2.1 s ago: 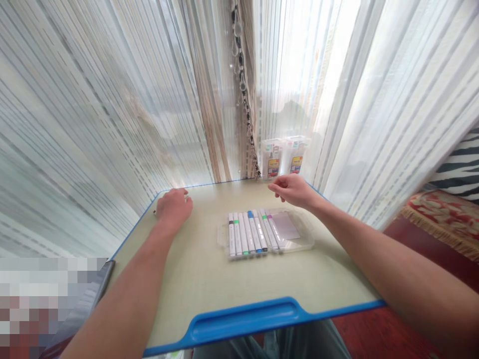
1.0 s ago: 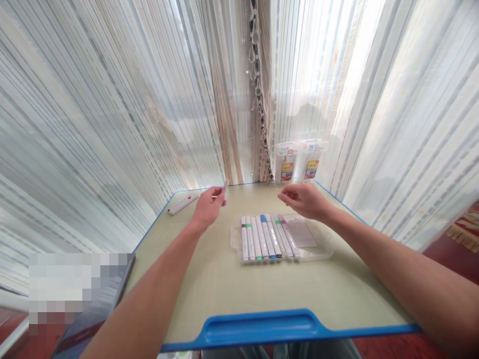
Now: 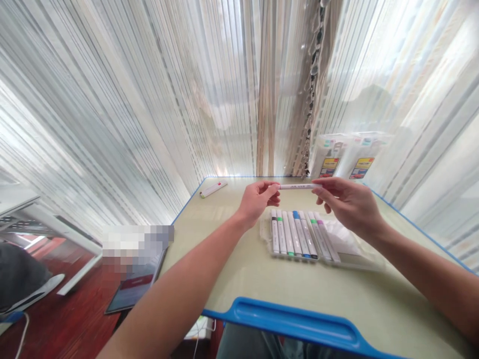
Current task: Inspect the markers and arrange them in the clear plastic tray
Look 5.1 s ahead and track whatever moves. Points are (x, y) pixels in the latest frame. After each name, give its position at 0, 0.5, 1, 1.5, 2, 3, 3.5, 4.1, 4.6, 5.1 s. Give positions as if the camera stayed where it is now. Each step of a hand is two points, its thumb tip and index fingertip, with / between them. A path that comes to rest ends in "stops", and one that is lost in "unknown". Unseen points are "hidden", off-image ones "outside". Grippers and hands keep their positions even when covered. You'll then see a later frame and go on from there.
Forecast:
left hand: (281, 187)/(280, 189) (284, 190)/(284, 189) (279, 186)/(283, 184) (275, 183)/(280, 180) (276, 186)/(281, 182) (271, 183)/(276, 180) (269, 182)/(274, 179) (277, 182)/(277, 177) stops
right hand: (313, 191)/(311, 187) (309, 195)/(306, 191) (316, 187)/(314, 184) (322, 182)/(317, 182) (321, 183)/(317, 182) (322, 184)/(319, 180) (321, 185)/(318, 182) (324, 182)/(318, 178) stops

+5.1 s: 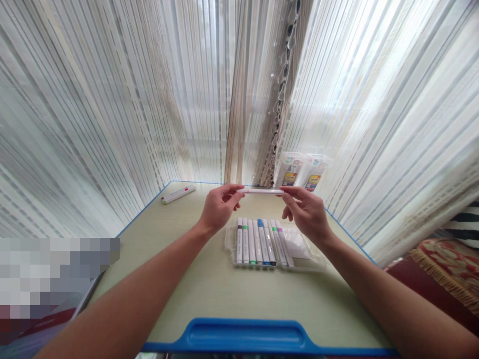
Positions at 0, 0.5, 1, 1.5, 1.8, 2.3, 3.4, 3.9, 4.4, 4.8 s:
left hand: (245, 194)/(245, 188) (243, 193)/(245, 189) (241, 192)/(243, 188) (239, 190)/(243, 188) (245, 193)/(243, 193) (248, 196)/(245, 193) (241, 194)/(248, 190) (244, 194)/(247, 192) (250, 199)/(242, 201) (246, 195)/(246, 196)
right hand: (283, 195)/(280, 191) (282, 195)/(279, 192) (282, 196)/(277, 192) (283, 195)/(279, 192) (277, 200)/(276, 197) (277, 201)/(275, 195) (282, 193)/(279, 195) (283, 194)/(280, 196) (277, 199)/(276, 201) (277, 199)/(275, 196)

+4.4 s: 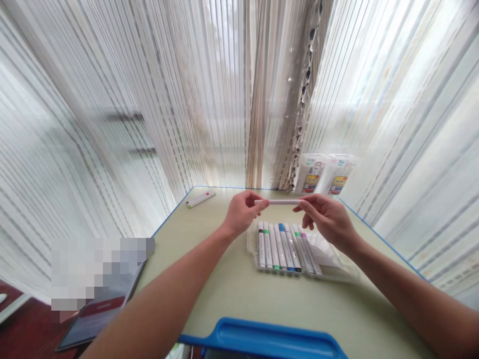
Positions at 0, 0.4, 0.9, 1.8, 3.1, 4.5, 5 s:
left hand: (272, 202)/(264, 204) (267, 199)/(267, 200) (256, 194)/(263, 195) (268, 197)/(263, 200) (268, 196)/(265, 197) (270, 202)/(266, 203) (266, 203)/(267, 201)

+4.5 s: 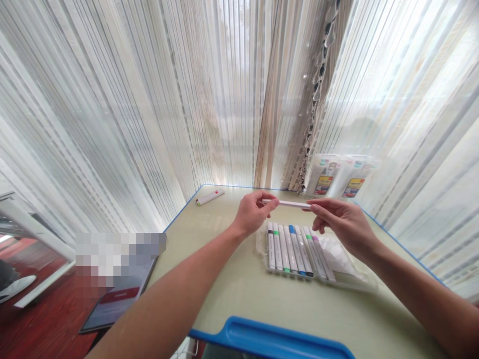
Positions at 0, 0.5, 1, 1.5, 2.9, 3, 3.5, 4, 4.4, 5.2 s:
left hand: (280, 202)/(277, 203) (276, 203)/(277, 201) (277, 203)/(277, 202) (277, 204)/(277, 203) (273, 199)/(280, 199) (274, 199)/(280, 199) (282, 203)/(276, 204) (280, 201)/(274, 204) (277, 201)/(273, 202) (270, 198)/(276, 197)
right hand: (311, 207)/(306, 206) (309, 207)/(304, 205) (308, 208)/(305, 207) (307, 209)/(305, 207) (316, 200)/(309, 204) (316, 199)/(309, 204) (315, 202)/(307, 206) (311, 208)/(305, 202) (311, 206)/(304, 203) (316, 201)/(309, 202)

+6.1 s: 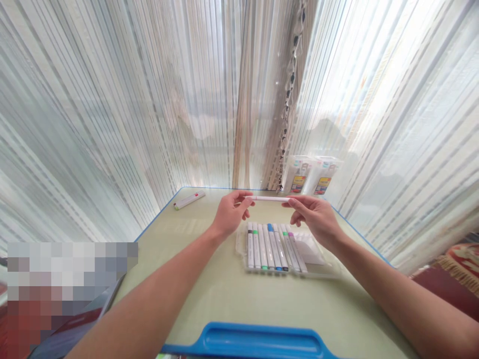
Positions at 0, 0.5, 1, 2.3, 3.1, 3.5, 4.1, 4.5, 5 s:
white marker with pink end: (270, 198) (269, 201) (269, 202) (268, 199) (275, 207) (276, 208) (272, 204) (241, 192) (242, 192)
left hand: (254, 199)/(253, 197) (257, 200)/(253, 202) (258, 201)/(255, 202) (254, 198)/(255, 197) (275, 208)/(272, 203) (279, 212)/(276, 205) (269, 200)/(267, 197) (232, 186)/(233, 187) (234, 187)/(235, 187)
right hand: (289, 200)/(284, 202) (288, 202)/(284, 207) (286, 206)/(283, 201) (287, 201)/(284, 205) (279, 214)/(278, 213) (279, 214)/(277, 214) (278, 214)/(277, 214) (286, 207)/(279, 209) (286, 208)/(278, 212)

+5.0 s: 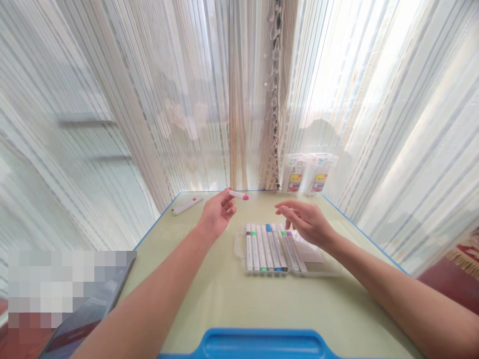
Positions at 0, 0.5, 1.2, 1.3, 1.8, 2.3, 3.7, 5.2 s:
white marker with pink end: (238, 194) (251, 203) (278, 224) (279, 224) (298, 217) (300, 239) (301, 245) (304, 247)
left hand: (229, 190)/(231, 190) (238, 191)/(237, 190) (268, 206)/(267, 201) (269, 207)/(269, 200) (275, 223)/(280, 215) (290, 246)/(295, 245) (311, 283)/(319, 273) (312, 276)/(316, 274)
right hand: (282, 208)/(275, 213) (281, 208)/(274, 213) (272, 221)/(269, 217) (272, 222)/(269, 214) (291, 208)/(283, 193) (292, 225)/(286, 214) (293, 230)/(291, 226) (297, 238)/(294, 229)

